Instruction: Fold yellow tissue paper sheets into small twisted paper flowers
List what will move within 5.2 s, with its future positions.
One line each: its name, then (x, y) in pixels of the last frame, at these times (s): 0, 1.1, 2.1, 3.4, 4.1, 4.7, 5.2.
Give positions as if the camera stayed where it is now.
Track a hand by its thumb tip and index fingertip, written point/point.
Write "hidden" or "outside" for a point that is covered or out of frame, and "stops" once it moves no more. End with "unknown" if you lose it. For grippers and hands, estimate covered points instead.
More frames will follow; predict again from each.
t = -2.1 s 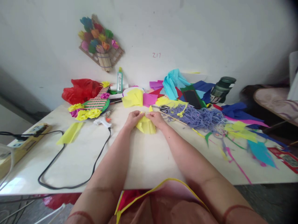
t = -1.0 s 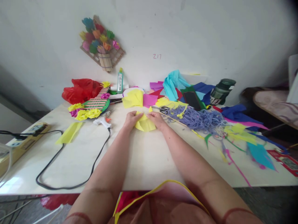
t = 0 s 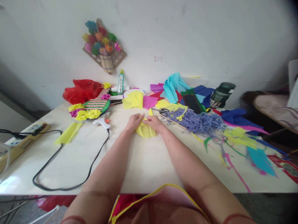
folded yellow tissue paper: (146, 130) (144, 127) (143, 125) (140, 116) (143, 115) (144, 118) (144, 118)
left hand: (145, 115)/(140, 121) (141, 113)/(137, 120) (139, 111)/(135, 118) (130, 109)/(130, 112) (139, 113)/(135, 113) (139, 112)/(139, 116) (140, 112)/(138, 116)
right hand: (143, 121)/(150, 123) (144, 120)/(146, 124) (145, 120)/(146, 123) (142, 120)/(142, 121) (146, 116)/(147, 117) (147, 116)/(148, 118) (147, 115)/(150, 118)

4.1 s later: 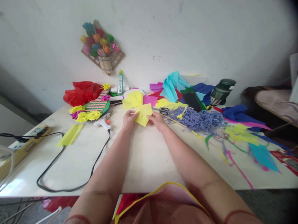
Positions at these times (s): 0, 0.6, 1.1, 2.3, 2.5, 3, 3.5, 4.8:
folded yellow tissue paper: (143, 115) (144, 118) (144, 118) (144, 118) (144, 118) (143, 120) stops

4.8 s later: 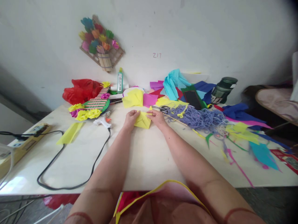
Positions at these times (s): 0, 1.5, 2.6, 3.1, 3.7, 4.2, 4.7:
right hand: (146, 115)/(146, 113) (150, 110)/(149, 115) (147, 115)/(148, 119) (146, 117)/(148, 120) (146, 115)/(148, 119) (146, 115)/(148, 119) (145, 116)/(146, 117)

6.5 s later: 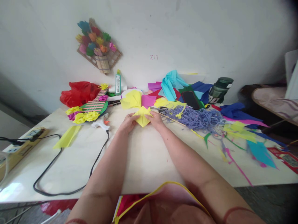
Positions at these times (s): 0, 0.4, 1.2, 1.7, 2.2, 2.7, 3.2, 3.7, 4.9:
right hand: (145, 115)/(144, 115) (144, 115)/(145, 115) (144, 117)/(145, 117) (144, 118)/(146, 118) (145, 117)/(147, 119) (144, 116)/(146, 118) (146, 116)/(148, 119) (144, 117)/(146, 120) (148, 122)/(137, 117)

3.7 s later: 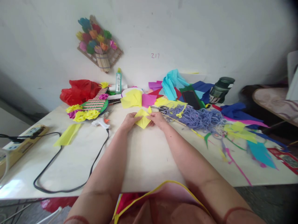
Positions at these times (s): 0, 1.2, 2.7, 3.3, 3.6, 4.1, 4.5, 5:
folded yellow tissue paper: (143, 119) (139, 116) stops
right hand: (145, 116)/(147, 119) (148, 121)/(137, 116) (138, 123)/(138, 123) (142, 117)/(143, 118) stops

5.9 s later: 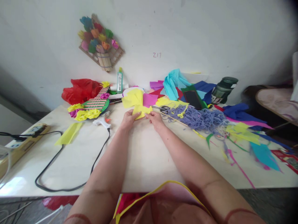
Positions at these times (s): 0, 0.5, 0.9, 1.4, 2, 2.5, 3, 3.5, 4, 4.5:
left hand: (141, 113)/(142, 110) (141, 114)/(142, 112) (141, 115)/(142, 113) (143, 116)/(142, 117) (140, 112)/(142, 116) (144, 117)/(144, 116) (144, 116)/(143, 116) (143, 115)/(142, 116) stops
right hand: (145, 113)/(147, 116) (145, 113)/(150, 117) (146, 113)/(147, 111) (145, 116)/(147, 115) (146, 116)/(147, 116) (148, 113)/(148, 113) (147, 113)/(148, 113) (147, 113)/(147, 114) (147, 112)/(146, 113) (141, 116)/(141, 118)

